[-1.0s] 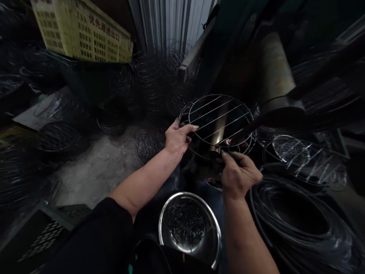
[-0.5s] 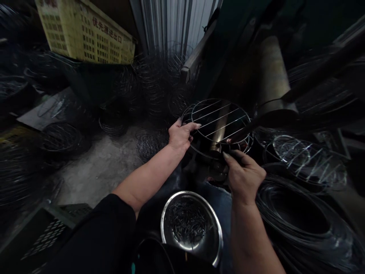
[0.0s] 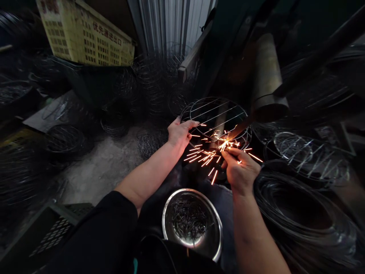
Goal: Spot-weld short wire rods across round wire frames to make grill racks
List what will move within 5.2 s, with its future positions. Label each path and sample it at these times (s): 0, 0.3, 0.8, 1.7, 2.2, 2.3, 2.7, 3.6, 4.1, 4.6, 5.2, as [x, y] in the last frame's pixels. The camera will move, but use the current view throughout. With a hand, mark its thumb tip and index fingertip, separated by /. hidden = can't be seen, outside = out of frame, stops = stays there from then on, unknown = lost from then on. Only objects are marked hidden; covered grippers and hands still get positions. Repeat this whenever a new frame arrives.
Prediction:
short wire rod: hidden hidden hidden [243, 195] [220, 149] [220, 149] [221, 147] [220, 148] hidden hidden hidden
left hand: [199, 123]/[188, 120] [199, 118]/[191, 119] [188, 121]/[178, 115] [198, 135]/[186, 130] [196, 130]/[184, 124] [196, 129]/[185, 123] [197, 126]/[186, 121] [197, 123]/[187, 118] [197, 116]/[189, 117] [194, 121]/[184, 119] [195, 129]/[183, 125]
right hand: [223, 151]/[225, 152] [228, 156]/[228, 153] [191, 214]/[186, 214] [247, 201]/[239, 197] [221, 152]/[223, 151] [222, 151]/[225, 151] [222, 149]/[227, 149] [223, 151]/[225, 151] [198, 189]/[195, 185] [192, 211]/[187, 209] [221, 150]/[220, 147]

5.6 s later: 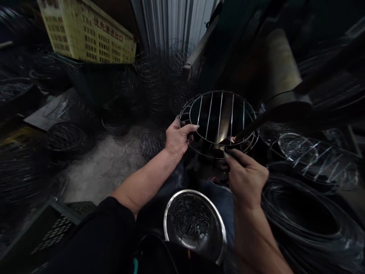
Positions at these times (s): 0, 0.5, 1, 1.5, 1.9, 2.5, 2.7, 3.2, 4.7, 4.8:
round wire grill rack: [218, 126] [222, 128] [224, 127] [225, 127] [226, 128] [228, 129] [226, 129] [224, 141] [220, 149] [220, 149]
short wire rod: [224, 150] [228, 150] [228, 146] [229, 145] [224, 148] [225, 149] [225, 147] hidden hidden hidden
left hand: [201, 127]/[189, 121] [203, 128]/[191, 123] [204, 124]/[193, 120] [204, 122]/[194, 117] [204, 122]/[196, 114] [205, 122]/[193, 113] [206, 121]/[190, 113] [192, 139]/[186, 134] [201, 143]/[187, 143] [201, 143]/[187, 143]
right hand: [226, 153]/[228, 150] [229, 152]/[230, 151] [230, 148]/[232, 149] [230, 148]/[231, 147] [228, 152]/[230, 151] [228, 152]/[230, 151] [228, 152]/[230, 150] [246, 184]/[250, 180] [240, 185]/[246, 182] [238, 186]/[244, 183]

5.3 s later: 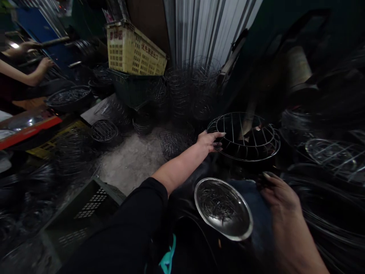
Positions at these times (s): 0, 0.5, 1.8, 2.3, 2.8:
round wire grill rack: [243, 138] [237, 139] [231, 138] [230, 133] [249, 162]
left hand: [228, 134]/[207, 130] [221, 139]/[213, 132] [208, 141]/[205, 124] [206, 138]/[207, 119] [222, 157]/[242, 141]
right hand: [261, 175]/[266, 173] [258, 175]/[263, 173] [270, 175]/[276, 175] [266, 178]/[273, 178] [269, 176]/[273, 176]

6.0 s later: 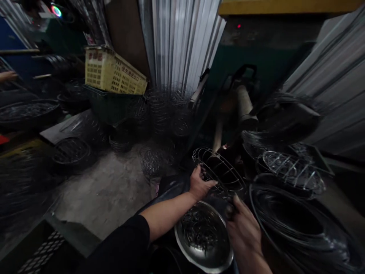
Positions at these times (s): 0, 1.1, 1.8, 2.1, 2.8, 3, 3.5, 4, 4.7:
round wire grill rack: [219, 174] [217, 158] [217, 160] [218, 161] [220, 160] stops
left hand: [218, 184]/[206, 165] [216, 166]/[204, 152] [214, 168]/[206, 153] [217, 169]/[208, 154] [218, 164]/[209, 157] [217, 163]/[208, 158] [215, 161]/[208, 157] [215, 161]/[208, 159] [212, 160]/[207, 161]

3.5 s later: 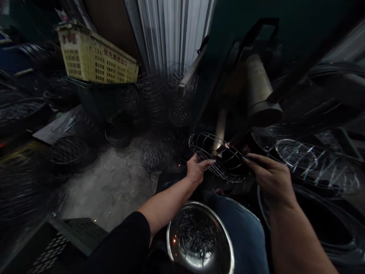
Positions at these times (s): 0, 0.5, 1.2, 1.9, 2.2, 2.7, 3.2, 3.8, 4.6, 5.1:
left hand: [214, 161]/[206, 156] [214, 162]/[207, 157] [210, 159]/[205, 160] [208, 159]/[208, 163] [215, 178]/[217, 163] [214, 171]/[210, 152] [215, 170]/[212, 152] [216, 171]/[208, 151] [218, 167]/[208, 156] [216, 166]/[208, 159]
right hand: [240, 159]/[244, 157] [243, 160]/[245, 157] [242, 158]/[240, 155] [248, 161]/[245, 157] [256, 182]/[254, 175] [241, 167]/[244, 163] [243, 169]/[248, 165] [247, 170]/[247, 166] [238, 156]/[242, 155] [242, 164]/[246, 160]

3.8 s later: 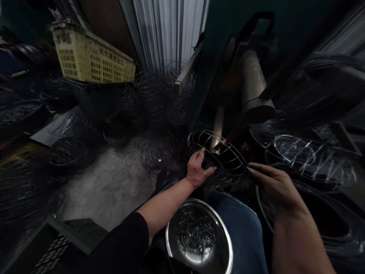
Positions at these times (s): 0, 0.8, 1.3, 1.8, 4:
left hand: [215, 168]/[206, 149] [216, 164]/[206, 154] [214, 163]/[206, 156] [213, 159]/[206, 154] [201, 156]/[207, 161]
right hand: [245, 166]/[245, 162] [235, 152]/[240, 151] [240, 160]/[244, 156] [236, 151]/[238, 148] [251, 168]/[252, 162]

